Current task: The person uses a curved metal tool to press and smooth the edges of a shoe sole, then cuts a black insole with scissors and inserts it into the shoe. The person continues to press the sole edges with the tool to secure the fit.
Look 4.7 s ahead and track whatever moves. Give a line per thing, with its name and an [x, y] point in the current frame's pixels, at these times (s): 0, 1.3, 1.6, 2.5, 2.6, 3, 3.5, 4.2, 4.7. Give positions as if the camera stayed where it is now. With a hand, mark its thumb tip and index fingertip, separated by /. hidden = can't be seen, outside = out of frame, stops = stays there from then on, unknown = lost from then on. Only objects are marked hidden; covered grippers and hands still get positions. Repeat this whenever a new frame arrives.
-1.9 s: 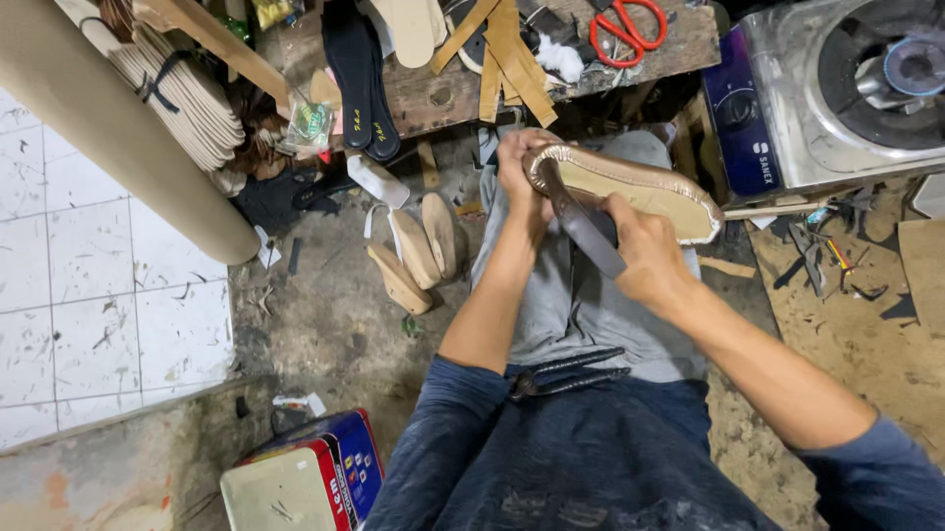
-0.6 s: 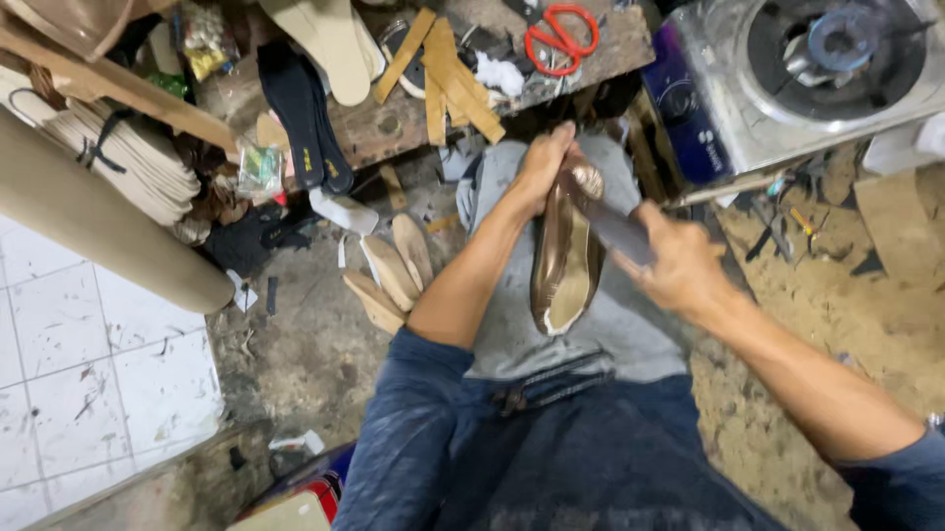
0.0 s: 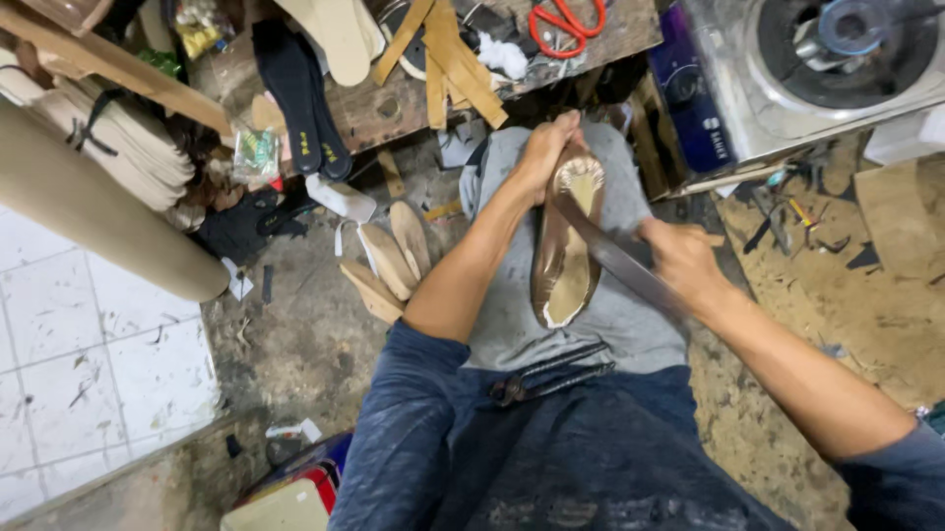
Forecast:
bronze shoe on a wooden last: [569, 239] [568, 240] [568, 239] [572, 254] [572, 253] [570, 259] [569, 259] [592, 175] [602, 218]
curved metal hammer with black handle: [623, 263] [713, 250] [697, 256] [688, 132] [692, 93] [602, 138] [647, 130] [836, 132] [789, 282]
left hand: [576, 108]/[582, 142] [576, 114]/[582, 143] [575, 113]/[581, 145] [595, 202]/[580, 153] [594, 198]/[578, 154] [588, 204]/[575, 168] [585, 202]/[570, 159] [599, 219]/[587, 137] [630, 267]/[600, 170]
right hand: [620, 258]/[636, 237] [675, 258]/[677, 244] [653, 247]/[661, 237] [678, 176]/[692, 191] [683, 133]/[691, 155] [610, 190]/[642, 175] [639, 172]/[656, 190] [776, 190]/[772, 211] [732, 318]/[740, 280]

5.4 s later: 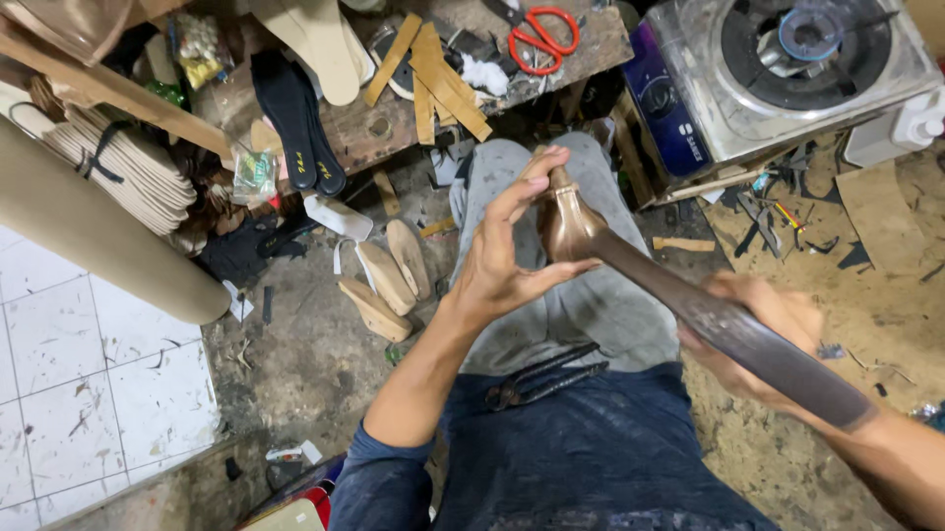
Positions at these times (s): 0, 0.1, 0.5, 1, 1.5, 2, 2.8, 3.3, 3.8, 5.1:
bronze shoe on a wooden last: [570, 221] [569, 222] [553, 213] [556, 213] [532, 196] [470, 222] [478, 205] [546, 213] [485, 127] [466, 142]
curved metal hammer with black handle: [731, 327] [749, 335] [712, 274] [714, 274] [675, 209] [751, 277] [614, 330] [659, 345] stops
black metal pincers: [542, 381] [542, 381] [542, 381] [542, 381] [542, 381] [542, 381] [542, 381] [510, 389] [512, 354] [508, 238]
left hand: [595, 271]/[546, 185] [593, 262]/[537, 178] [586, 255]/[521, 173] [588, 256]/[527, 169] [552, 248]/[511, 167] [367, 193]/[393, 193] [378, 187]/[398, 183] [575, 211]/[562, 172] [495, 105]/[476, 72] [473, 135]/[447, 113]
right hand: [683, 320]/[713, 293] [685, 325]/[703, 298] [671, 302]/[672, 287] [676, 309]/[679, 288] [653, 231]/[646, 256] [819, 280]/[708, 269] [632, 341]/[619, 321] [527, 406]/[536, 387] [515, 378]/[504, 359] [507, 241]/[505, 245]

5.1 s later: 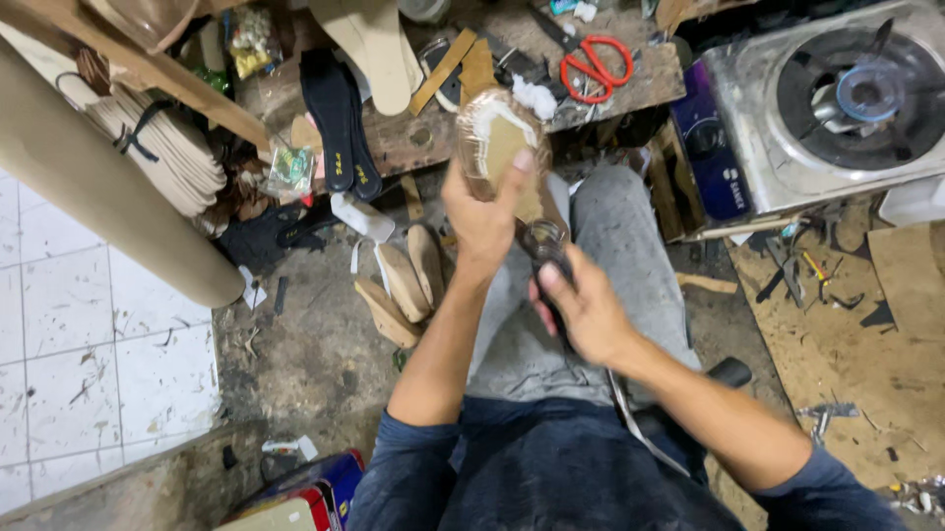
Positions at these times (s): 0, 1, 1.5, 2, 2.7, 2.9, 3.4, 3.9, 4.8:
bronze shoe on a wooden last: [509, 162] [520, 180] [608, 236] [588, 238] [608, 242] [607, 245] [614, 253] stops
black metal pincers: [549, 268] [578, 67] stops
left hand: [519, 157]/[494, 131] [524, 176]/[514, 149] [533, 138]/[601, 115] [545, 139]/[623, 141] [529, 189]/[583, 168] [521, 197]/[577, 172] [534, 207]/[593, 186] [539, 208]/[589, 185] [552, 207]/[595, 196]
right hand: [541, 267]/[537, 270] [574, 164]/[568, 150] [601, 344]/[607, 275] [573, 345]/[624, 278] [628, 313]/[595, 314] [624, 310]/[592, 316] [628, 313]/[595, 315] [625, 315]/[594, 320] [628, 311]/[592, 312]

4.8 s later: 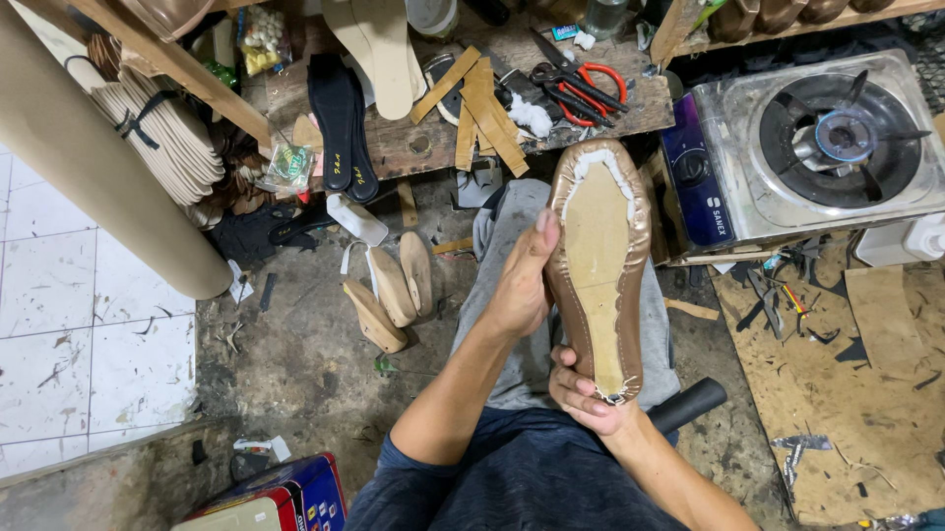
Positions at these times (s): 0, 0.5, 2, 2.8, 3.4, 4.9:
bronze shoe on a wooden last: [598, 268] [569, 226] [584, 271] [575, 221] [573, 214] [592, 213]
curved metal hammer with black handle: [679, 407] [679, 407] [679, 407] [679, 407] [679, 407] [709, 329]
tan cardboard strip: [444, 83] [444, 83] [537, 159] [832, 47] [874, 105] [581, 210]
left hand: [541, 219]/[583, 212] [536, 202]/[576, 186] [574, 205]/[574, 199] [500, 212]/[494, 193] [503, 199]/[497, 181] [528, 195]/[519, 179]
right hand: [609, 326]/[573, 324] [573, 322]/[600, 274] [590, 230]/[597, 188] [857, 80]/[838, 63] [895, 151]/[892, 134] [662, 356]/[676, 314]

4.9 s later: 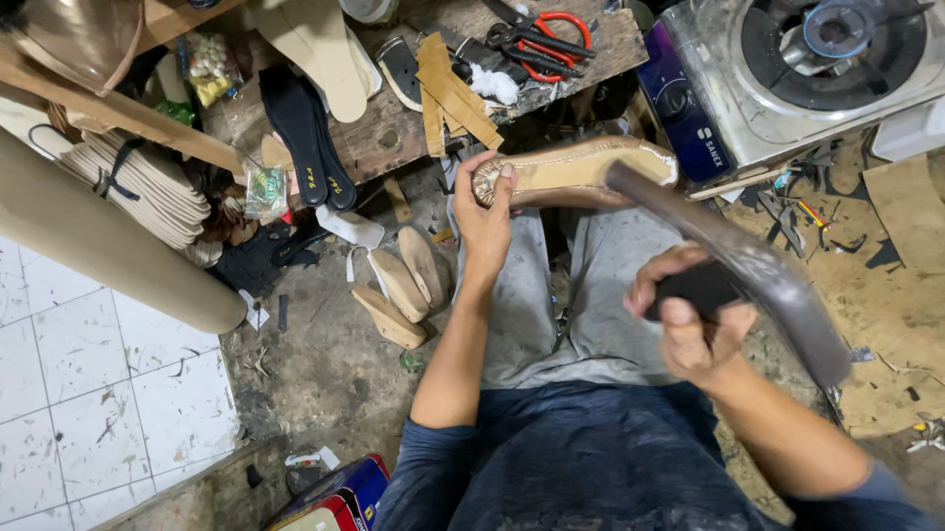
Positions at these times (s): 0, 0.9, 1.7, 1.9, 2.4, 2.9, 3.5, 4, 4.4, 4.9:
curved metal hammer with black handle: [716, 273] [627, 204] [702, 197] [730, 192] [611, 209] [580, 230] [626, 238] [644, 222] [859, 292] [689, 217]
tan cardboard strip: [564, 174] [550, 176] [567, 175] [564, 173] [542, 176] [576, 175] [553, 181] [560, 177] stops
left hand: [508, 169]/[495, 155] [514, 171]/[487, 155] [510, 172]/[484, 154] [510, 173]/[485, 152] [476, 174]/[487, 159] [463, 173]/[488, 160] stops
right hand: [670, 310]/[678, 264] [605, 227]/[616, 221] [673, 212]/[669, 220] [677, 214]/[676, 222] [595, 242]/[603, 234] [565, 244]/[573, 235] [575, 251]/[579, 233] [624, 245]/[630, 227] [760, 248]/[739, 248] [671, 248]/[668, 263]

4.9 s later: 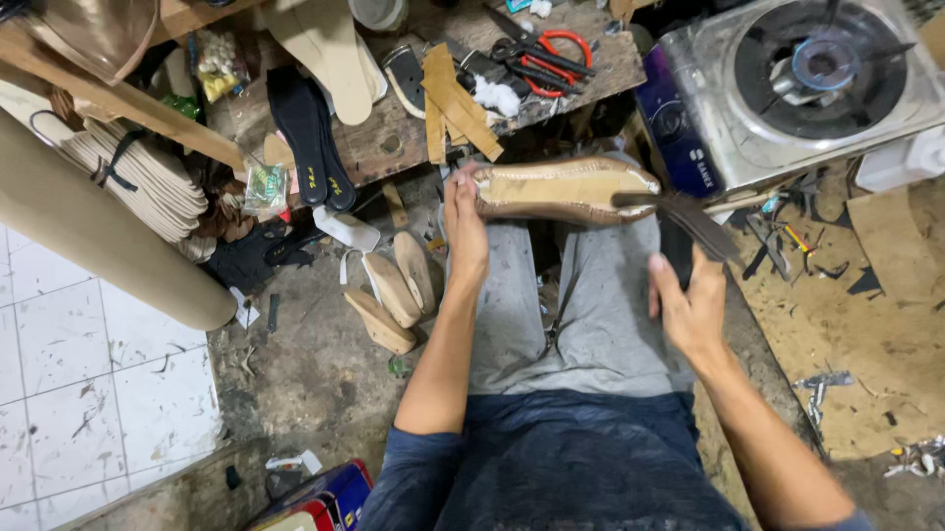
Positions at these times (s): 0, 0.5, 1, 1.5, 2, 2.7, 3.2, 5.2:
bronze shoe on a wooden last: [565, 192] [564, 219] [562, 227] [562, 233] [614, 208] [578, 254] [567, 246] hidden
curved metal hammer with black handle: [679, 233] [654, 404] stops
tan cardboard strip: [558, 190] hidden hidden hidden hidden [584, 280] [564, 273] hidden
left hand: [463, 183]/[477, 168] [467, 211]/[497, 185] [556, 280]/[528, 160] [592, 259]/[545, 164] [483, 229]/[473, 186] [513, 198]/[548, 182] [492, 192]/[547, 164] [549, 262]/[568, 244]
right hand: [661, 263]/[658, 279] [691, 295]/[706, 281] [588, 274]/[602, 206] [555, 306]/[585, 199] [713, 222]/[694, 184] [610, 284]/[574, 286] [645, 301]/[573, 273] unknown

